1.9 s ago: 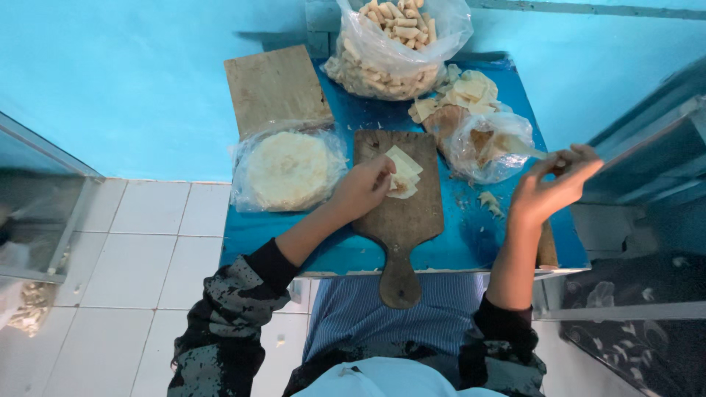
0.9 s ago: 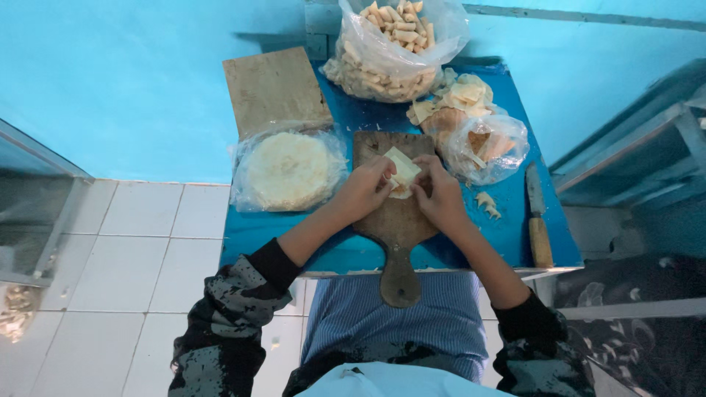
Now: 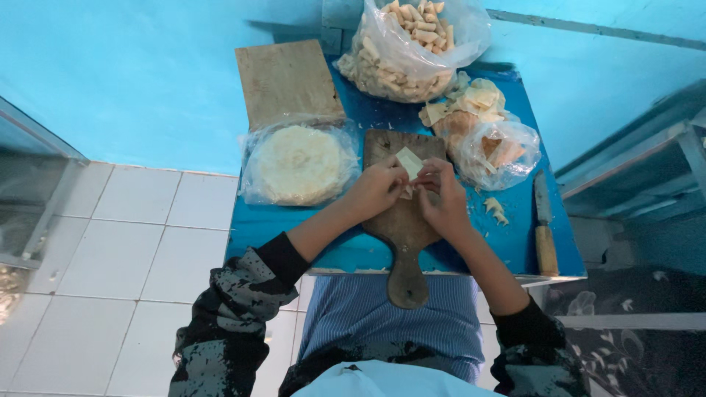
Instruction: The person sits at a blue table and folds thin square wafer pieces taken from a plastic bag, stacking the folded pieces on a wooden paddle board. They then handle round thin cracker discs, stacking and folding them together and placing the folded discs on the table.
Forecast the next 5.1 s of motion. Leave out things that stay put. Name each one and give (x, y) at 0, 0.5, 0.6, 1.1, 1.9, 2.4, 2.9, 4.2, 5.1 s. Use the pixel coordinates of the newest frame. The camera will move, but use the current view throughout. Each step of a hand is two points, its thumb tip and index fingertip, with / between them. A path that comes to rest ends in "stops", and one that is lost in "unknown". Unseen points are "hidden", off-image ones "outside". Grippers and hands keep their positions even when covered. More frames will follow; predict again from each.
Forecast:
thin cut pastry wrapper: (409, 171) (405, 174) (404, 173) (400, 169) (400, 169) (399, 171) (399, 168) (392, 163) (390, 161)
left hand: (402, 187)/(403, 183) (396, 198)/(395, 188) (397, 188)/(398, 184) (392, 181)/(394, 179) (390, 187)/(392, 180) (389, 181)/(390, 178) (392, 180)/(393, 174) (388, 181)/(394, 146) (398, 167)/(391, 139)
right hand: (418, 188)/(426, 164) (412, 186)/(419, 164) (409, 187)/(419, 165) (409, 182)/(411, 165) (408, 180)/(410, 154) (407, 183)/(409, 157) (405, 185)/(402, 163) (406, 178)/(405, 153) (412, 170)/(422, 134)

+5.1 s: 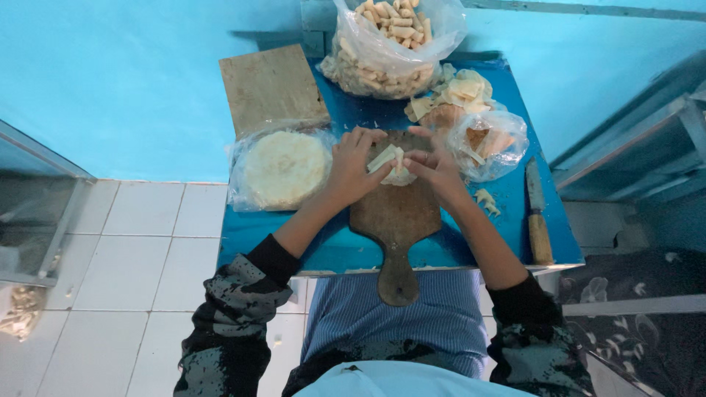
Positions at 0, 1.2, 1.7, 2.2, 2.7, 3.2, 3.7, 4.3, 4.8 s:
white plastic spoon: (472, 154) (472, 154) (478, 151) (483, 148) (488, 145) (496, 145) (473, 149) (408, 171) (518, 150)
thin cut pastry wrapper: (400, 169) (386, 158) (393, 163) (393, 163) (393, 163) (393, 163) (393, 164) (398, 165) (400, 167)
right hand: (405, 166)/(413, 130) (385, 178)/(372, 151) (471, 143)/(484, 125) (483, 141)/(491, 127) (511, 143)/(527, 132) (528, 149)/(545, 139) (505, 147)/(523, 138) (432, 181)/(433, 175) (539, 152)/(559, 139)

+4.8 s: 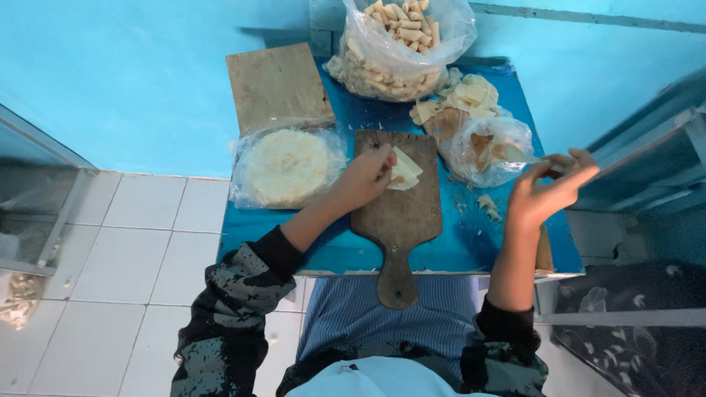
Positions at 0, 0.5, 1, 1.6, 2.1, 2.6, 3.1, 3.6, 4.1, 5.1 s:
white plastic spoon: (523, 157) (473, 160) stops
thin cut pastry wrapper: (403, 170) (402, 169) (399, 166) (401, 167) (400, 164) (396, 164) (394, 163) (394, 163) (394, 161) (398, 145)
left hand: (390, 173)/(390, 163) (392, 177)/(390, 166) (392, 177)/(392, 170) (394, 178)/(393, 173) (392, 176)/(393, 173) (390, 174)/(390, 170) (386, 175)/(389, 171) (386, 170)/(388, 167) (385, 170)/(386, 165) (395, 155)/(392, 127)
right hand: (543, 159)/(565, 147) (419, 181)/(427, 159) (410, 172)/(420, 146) (411, 186)/(412, 155) (407, 178)/(416, 153) (403, 173)/(406, 150) (403, 171)/(404, 146) (401, 174)/(401, 150) (400, 172)/(399, 151) (407, 153)/(421, 133)

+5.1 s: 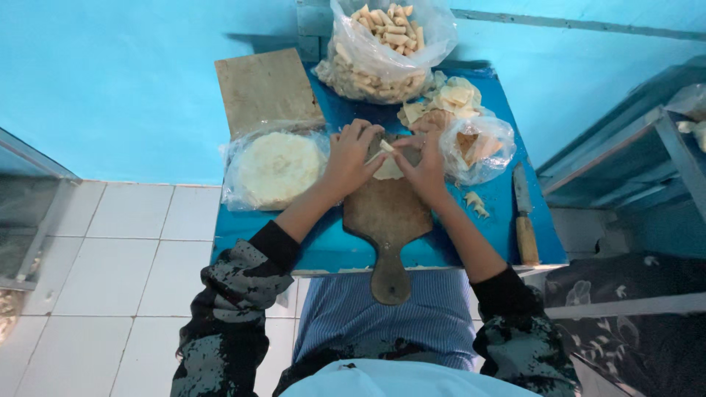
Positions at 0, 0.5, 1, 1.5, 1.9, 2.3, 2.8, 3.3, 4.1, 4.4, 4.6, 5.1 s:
white plastic spoon: (461, 160) (461, 160) hidden hidden hidden (476, 147) (449, 144) (402, 158) (501, 143) (479, 151) (463, 156) (463, 156)
left hand: (384, 157)/(380, 130) (382, 147)/(372, 121) (383, 169)/(366, 149) (378, 181)/(361, 160) (374, 177)/(362, 157) (370, 173)/(363, 159) (371, 163)/(368, 153) (372, 161)/(370, 152) (380, 162)/(382, 155) (380, 169)/(382, 163) (381, 171)/(384, 165) (385, 171)/(388, 164)
right hand: (396, 154)/(408, 135) (495, 131)/(527, 137) (474, 136)/(488, 124) (469, 153)/(479, 137) (467, 147)/(483, 130) (509, 144)/(526, 129) (481, 140)/(500, 130) (431, 157)/(440, 147) (518, 145)/(539, 130) (458, 153)/(470, 137) (407, 171)/(415, 150) (398, 172)/(407, 145)

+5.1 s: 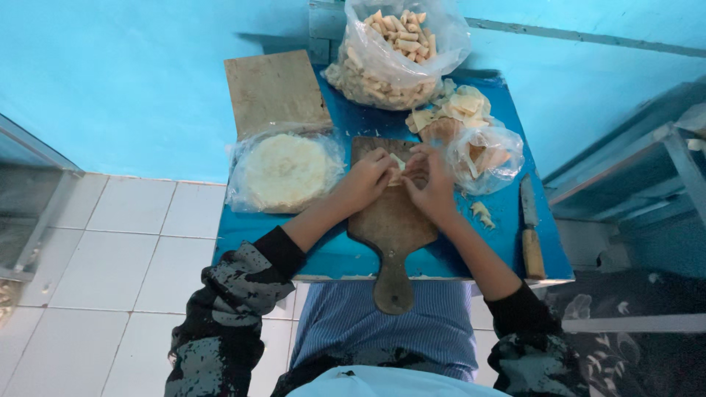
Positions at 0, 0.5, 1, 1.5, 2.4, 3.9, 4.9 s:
thin cut pastry wrapper: (397, 169) (397, 165) (395, 168) (393, 162) (389, 165) (387, 148) hidden
clear plastic sheet: (285, 172) (285, 172) (285, 172) (285, 172) (285, 172) (285, 172) (304, 170)
left hand: (390, 176)/(393, 170) (391, 183)/(390, 177) (391, 170)/(391, 167) (389, 172)/(389, 168) (384, 165)/(385, 162) (372, 128)/(375, 120) (285, 149)/(294, 142)
right hand: (403, 178)/(413, 151) (403, 180)/(407, 156) (404, 172)/(408, 146) (401, 176)/(402, 158) (399, 165)/(395, 144) (398, 159)/(393, 120) (350, 151)/(352, 99)

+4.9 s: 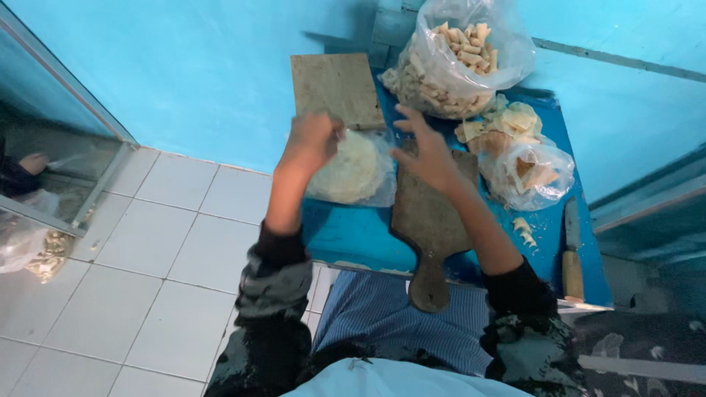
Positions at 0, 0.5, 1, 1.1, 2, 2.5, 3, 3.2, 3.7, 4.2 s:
clear plastic sheet: (349, 165) (336, 216) (345, 223) (345, 223) (345, 223) (345, 223) (345, 223) (345, 223) (345, 223) (360, 160)
thin bunch of round pastry wrappers: hidden (341, 163) (341, 163) (341, 163) (339, 161) (337, 159) (377, 111) (419, 79) (456, 147) (435, 193)
left hand: (331, 144)/(341, 139) (309, 294)/(315, 285) (344, 242)/(338, 228) (343, 240)/(336, 238) (345, 214)/(329, 186) (343, 207)/(332, 183) (343, 209)/(333, 185) (343, 210)/(330, 184) (328, 278)/(343, 246) (333, 138)/(329, 130)
right hand: (394, 153)/(404, 104) (381, 226)/(378, 201) (360, 219)/(351, 198) (345, 200)/(334, 164) (340, 180)/(329, 148) (347, 167)/(335, 130) (395, 94)/(404, 55) (436, 73)/(452, 28) (472, 164)/(479, 130) (469, 217)/(476, 192)

